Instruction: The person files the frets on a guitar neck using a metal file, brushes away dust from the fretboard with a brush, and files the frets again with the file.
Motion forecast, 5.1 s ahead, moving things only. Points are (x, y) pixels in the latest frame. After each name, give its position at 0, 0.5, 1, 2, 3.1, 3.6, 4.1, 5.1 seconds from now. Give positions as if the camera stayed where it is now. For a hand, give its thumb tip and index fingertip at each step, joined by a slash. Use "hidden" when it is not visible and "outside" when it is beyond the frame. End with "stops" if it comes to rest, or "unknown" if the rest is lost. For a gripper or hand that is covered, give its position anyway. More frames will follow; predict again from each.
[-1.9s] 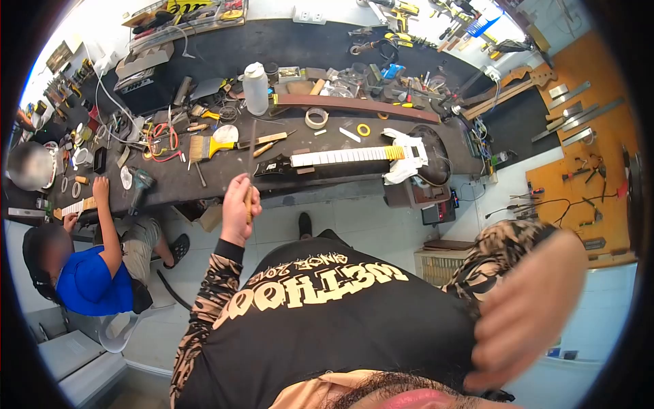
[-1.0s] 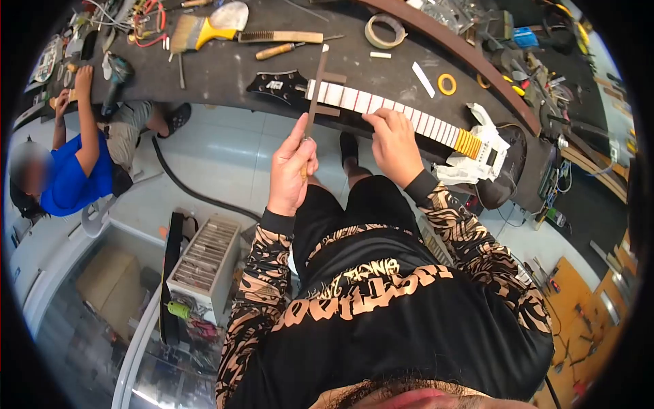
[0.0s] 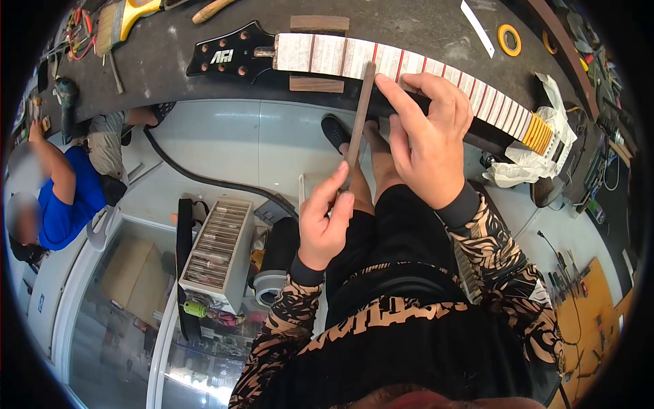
short metal file with wooden handle: (357, 138) (357, 138) (360, 136) (361, 134) (374, 62) (376, 52) (378, 45) (377, 67)
left hand: (344, 197)/(341, 164) (346, 195)/(345, 162) (350, 191)/(350, 160) (348, 196)/(347, 165) (370, 131)/(368, 85) (372, 120)/(371, 73) (375, 111)/(374, 62) (370, 131)/(368, 92)

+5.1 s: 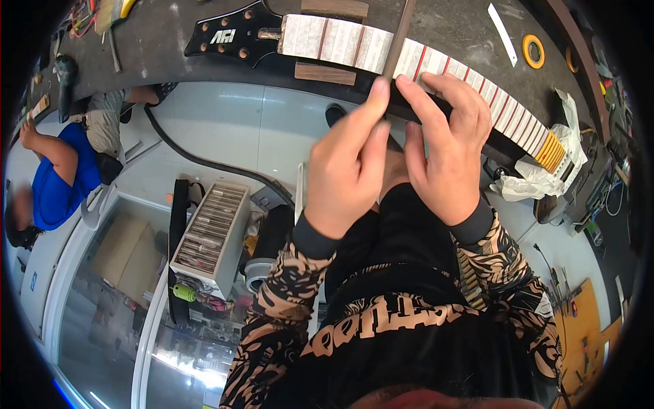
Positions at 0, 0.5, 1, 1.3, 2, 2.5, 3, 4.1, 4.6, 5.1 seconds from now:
short metal file with wooden handle: (393, 59) (387, 69) (376, 103) (395, 44) (365, 136) (367, 132) (358, 151) (376, 104) (339, 80) (367, 124)
left hand: (379, 129)/(381, 86) (371, 142)/(375, 100) (358, 173)/(363, 137) (385, 112)/(392, 65) (348, 200)/(347, 171) (352, 188)/(355, 156) (341, 212)/(340, 186) (355, 180)/(358, 146) (349, 130)/(337, 83) (342, 186)/(341, 148)

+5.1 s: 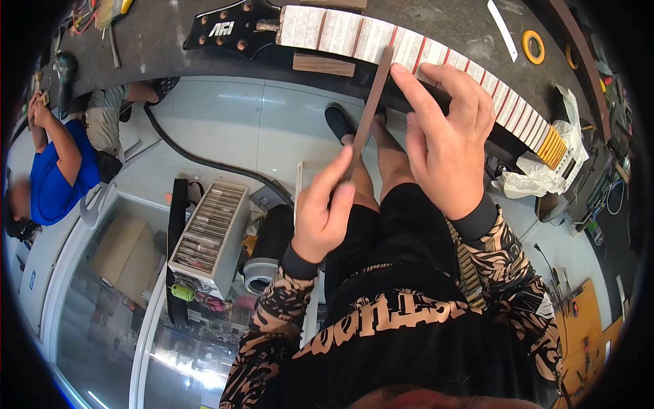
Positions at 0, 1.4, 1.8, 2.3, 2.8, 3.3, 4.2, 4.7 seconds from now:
short metal file with wooden handle: (368, 118) (486, 234) (518, 251) (505, 235) (508, 232) (482, 230) (430, 225) (412, 218)
left hand: (342, 181)/(342, 142) (475, 248)/(467, 251) (513, 264)/(507, 263) (502, 248)/(496, 242) (505, 247)/(499, 238) (458, 223)/(450, 217) (430, 235)/(416, 235) (410, 231)/(396, 231)
right hand: (424, 121)/(394, 71) (507, 223)/(513, 217) (536, 246)/(537, 241) (547, 249)/(547, 244) (545, 248)/(546, 243) (529, 239)/(530, 234) (502, 227)/(498, 222) (520, 210)/(516, 203)

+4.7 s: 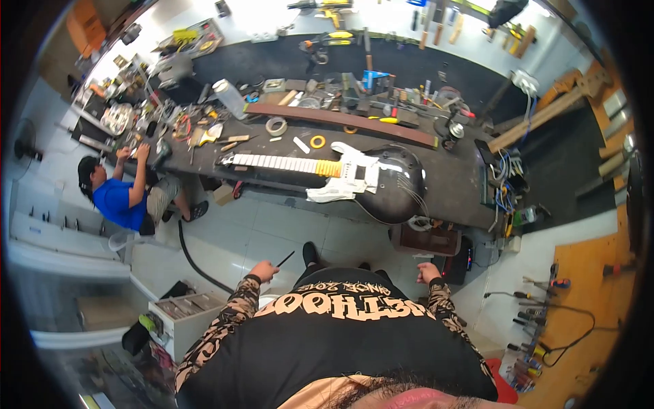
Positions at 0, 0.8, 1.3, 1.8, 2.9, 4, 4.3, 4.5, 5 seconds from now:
short metal file with wooden handle: (282, 262) (272, 250) (250, 283) (233, 275) hidden hidden hidden hidden hidden
left hand: (280, 269)/(273, 272) (247, 264)/(243, 261) (228, 297)/(223, 294) (208, 283)/(207, 279) (175, 266)/(177, 265) (145, 206)/(146, 208) (145, 172)/(145, 167) (146, 157)/(147, 150) (144, 150)/(145, 147)
right hand: (420, 267)/(416, 266) (372, 249)/(374, 251) (312, 232)/(316, 232) (212, 238)/(205, 238) (149, 152)/(148, 152) (127, 97)/(133, 93) (132, 93)/(137, 90) (130, 94)/(139, 89) (141, 92)/(146, 88)

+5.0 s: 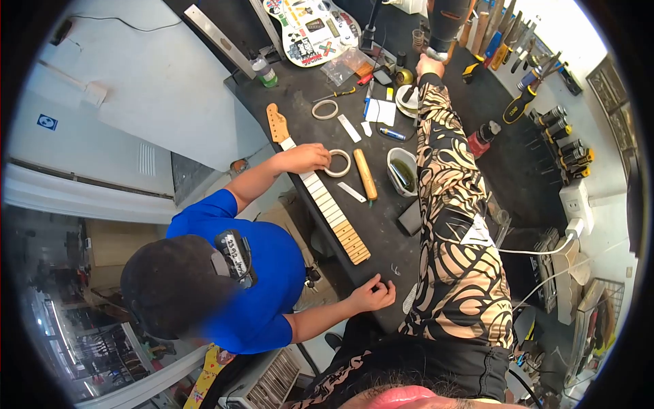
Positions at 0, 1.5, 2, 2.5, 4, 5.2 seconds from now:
left hand: (380, 282)/(389, 285) outside outside outside outside outside
right hand: (419, 51)/(429, 55) outside outside outside outside outside

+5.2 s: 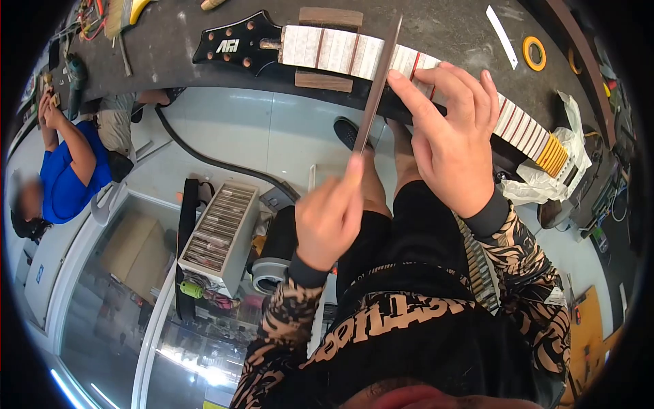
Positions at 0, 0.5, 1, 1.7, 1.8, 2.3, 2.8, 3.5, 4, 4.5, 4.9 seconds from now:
long dark metal file: (369, 115) (366, 124) (365, 137) (386, 58) (389, 44) (385, 57) (377, 73) (358, 141) (361, 117) (365, 87) (352, 135)
left hand: (348, 180)/(357, 146) (352, 187)/(356, 152) (344, 193)/(353, 162) (365, 151)/(372, 108) (371, 134)/(378, 88) (364, 150)/(371, 106) (357, 153)/(365, 111) (338, 201)/(345, 173) (341, 191)/(347, 159) (345, 171)/(351, 134) (333, 200)/(338, 172)
right hand: (425, 123)/(391, 79) (425, 124)/(392, 79) (430, 129)/(392, 79) (431, 128)/(392, 79) (431, 127)/(392, 79) (428, 130)/(389, 81) (429, 130)/(384, 81) (426, 134)/(382, 83) (423, 133)/(379, 84) stops

